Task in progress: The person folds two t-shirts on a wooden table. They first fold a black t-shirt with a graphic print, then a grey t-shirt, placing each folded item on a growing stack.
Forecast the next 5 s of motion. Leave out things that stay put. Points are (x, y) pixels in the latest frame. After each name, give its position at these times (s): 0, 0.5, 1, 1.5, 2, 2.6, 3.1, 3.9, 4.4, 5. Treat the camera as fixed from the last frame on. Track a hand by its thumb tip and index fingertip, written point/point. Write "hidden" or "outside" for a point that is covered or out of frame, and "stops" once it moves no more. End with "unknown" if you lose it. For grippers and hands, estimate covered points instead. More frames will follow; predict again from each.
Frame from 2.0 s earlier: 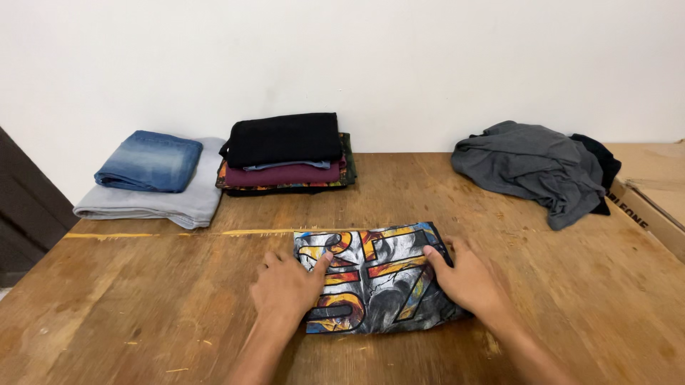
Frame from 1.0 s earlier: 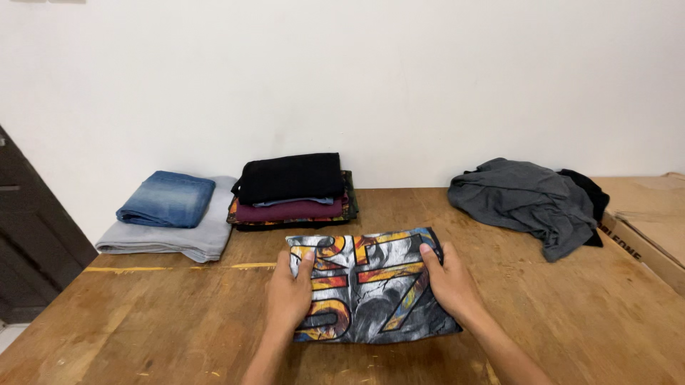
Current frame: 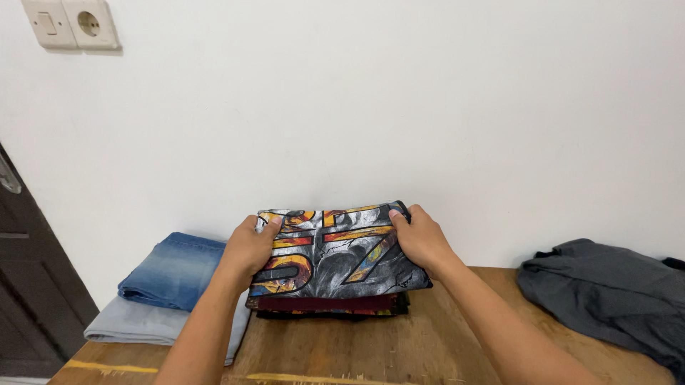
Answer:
left hand: (278, 219)/(271, 229) (282, 217)/(276, 225) (308, 223)/(284, 203) (329, 241)/(313, 221) (334, 245)/(316, 224) (350, 227)/(331, 210) (412, 233)/(393, 216) (538, 267)/(511, 244) (582, 299)/(561, 269) (564, 303)/(545, 265)
right hand: (394, 213)/(402, 226) (384, 211)/(396, 216) (376, 219)/(400, 201) (341, 241)/(350, 222) (343, 238)/(367, 224) (390, 227)/(390, 216) (459, 235)/(456, 226) (588, 266)/(582, 260) (653, 306)/(657, 292) (645, 327)/(653, 284)

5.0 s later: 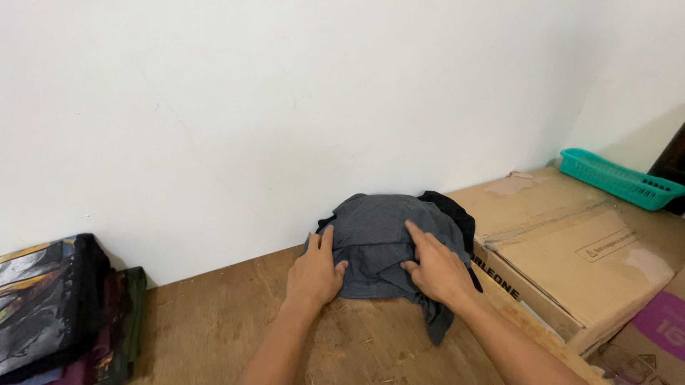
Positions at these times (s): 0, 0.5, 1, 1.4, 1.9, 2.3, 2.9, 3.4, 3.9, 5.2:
dark grey t-shirt: (385, 244) (387, 239) (382, 262) (360, 313) (293, 372) outside outside outside outside outside
left hand: (344, 264)/(326, 229) (359, 287)/(344, 239) (347, 361)/(342, 317) outside/(278, 376) outside outside outside outside outside outside
right hand: (404, 266)/(409, 222) (390, 290)/(394, 277) (368, 351)/(379, 333) (402, 322)/(391, 280) outside outside outside outside outside/(347, 373) outside

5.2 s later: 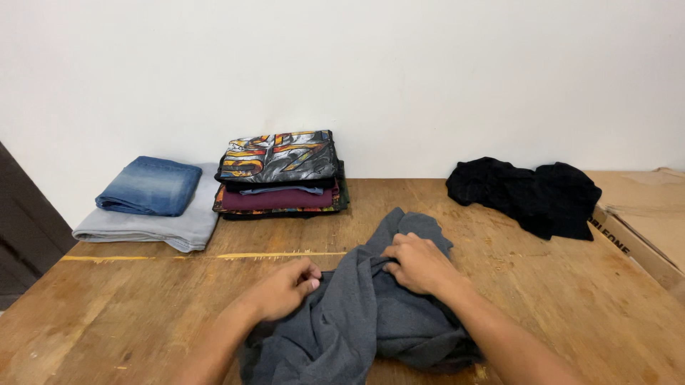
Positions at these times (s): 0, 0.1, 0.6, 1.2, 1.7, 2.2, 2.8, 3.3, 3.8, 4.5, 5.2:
dark grey t-shirt: (364, 312) (366, 310) (351, 296) (346, 313) (352, 324) (370, 314) outside outside (359, 345) (351, 288) (351, 322)
left hand: (320, 282)/(319, 278) (314, 292)/(317, 283) (284, 283)/(253, 260) (237, 315)/(217, 289) outside/(299, 363) (234, 306)/(232, 285) (123, 301)/(152, 269) (247, 293)/(241, 271) (252, 269)/(244, 263) (319, 272)/(301, 262) (330, 322)/(297, 287)
right hand: (390, 269)/(386, 258) (393, 254)/(389, 246) (452, 221)/(452, 214) (495, 270)/(491, 263) (487, 270)/(488, 270) (497, 268)/(505, 269) (569, 275)/(579, 260) (526, 303)/(496, 259) (473, 268)/(466, 259) (418, 267)/(421, 257) (413, 319)/(422, 285)

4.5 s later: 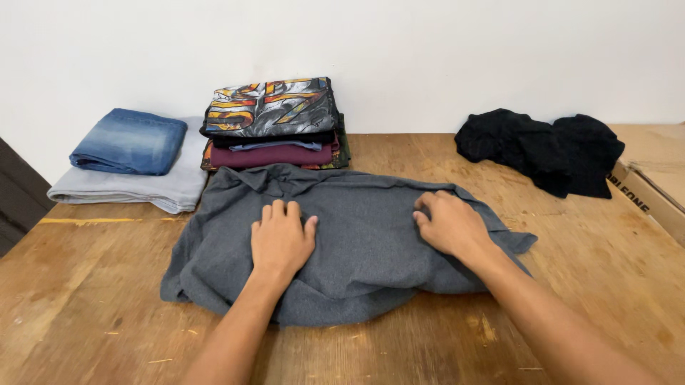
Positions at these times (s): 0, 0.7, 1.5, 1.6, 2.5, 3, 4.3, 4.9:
dark grey t-shirt: (348, 242) (348, 275) (363, 380) outside outside outside outside outside
left hand: (314, 225)/(295, 215) (326, 275)/(291, 240) outside/(286, 330) outside/(285, 332) (269, 319)/(220, 264) (224, 252)/(215, 242) (241, 359)/(236, 313) outside
right hand: (420, 219)/(423, 209) (413, 271)/(424, 237) (444, 372)/(452, 321) (446, 378)/(454, 324) (513, 314)/(531, 291) (548, 289)/(548, 268) (519, 369)/(503, 332) outside

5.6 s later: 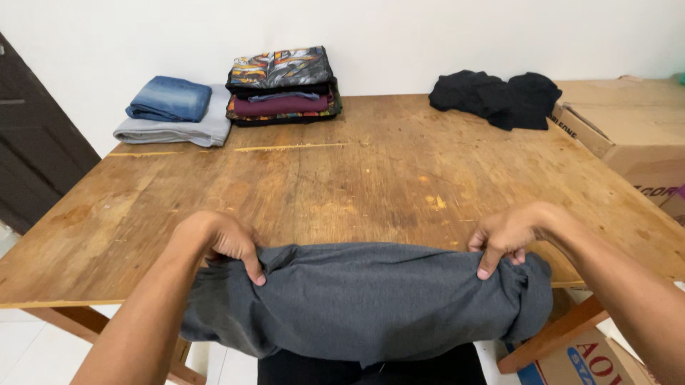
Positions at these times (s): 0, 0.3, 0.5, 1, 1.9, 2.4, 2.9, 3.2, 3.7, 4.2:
dark grey t-shirt: (369, 299) (367, 297) (368, 302) (371, 275) (363, 257) (359, 254) (360, 255) (355, 257) (351, 253) (353, 251)
left hand: (257, 282)/(265, 272) (257, 282)/(269, 270) (249, 296)/(261, 281) (239, 268)/(246, 241) (257, 210)/(251, 186) (245, 198)/(223, 184) (243, 172)/(215, 170) (234, 206)/(215, 200) (251, 221)/(232, 202) (191, 209)/(172, 208)
right hand: (482, 278)/(486, 270) (485, 276)/(487, 270) (497, 283)/(498, 275) (512, 242)/(538, 225) (464, 189)/(456, 178) (462, 193)/(461, 170) (441, 199)/(458, 184) (463, 202)/(467, 182) (441, 207)/(458, 190) (467, 202)/(469, 184)

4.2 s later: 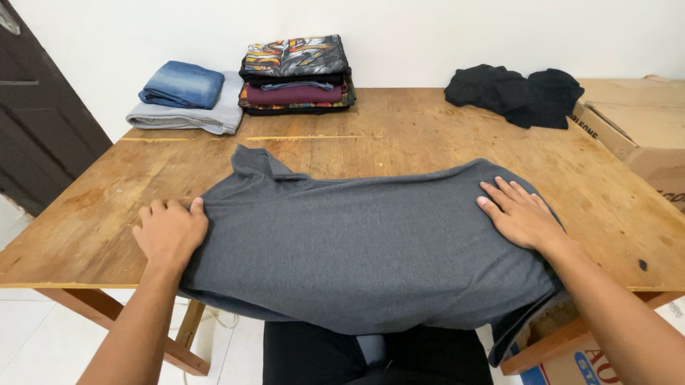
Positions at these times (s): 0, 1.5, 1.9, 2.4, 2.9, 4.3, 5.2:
dark grey t-shirt: (364, 248) (365, 248) (365, 248) (365, 248) (362, 246) (374, 263) (379, 266)
left hand: (202, 199)/(183, 197) (275, 211)/(249, 191) (275, 211)/(248, 190) (274, 211)/(248, 191) (273, 211)/(248, 191) (279, 222)/(248, 196) (274, 208)/(263, 183)
right hand: (483, 202)/(485, 184) (491, 236)/(502, 209) (490, 238)/(505, 218) (529, 309)/(525, 241) (576, 294)/(522, 239) (498, 206)/(505, 197) (530, 191)/(537, 179)

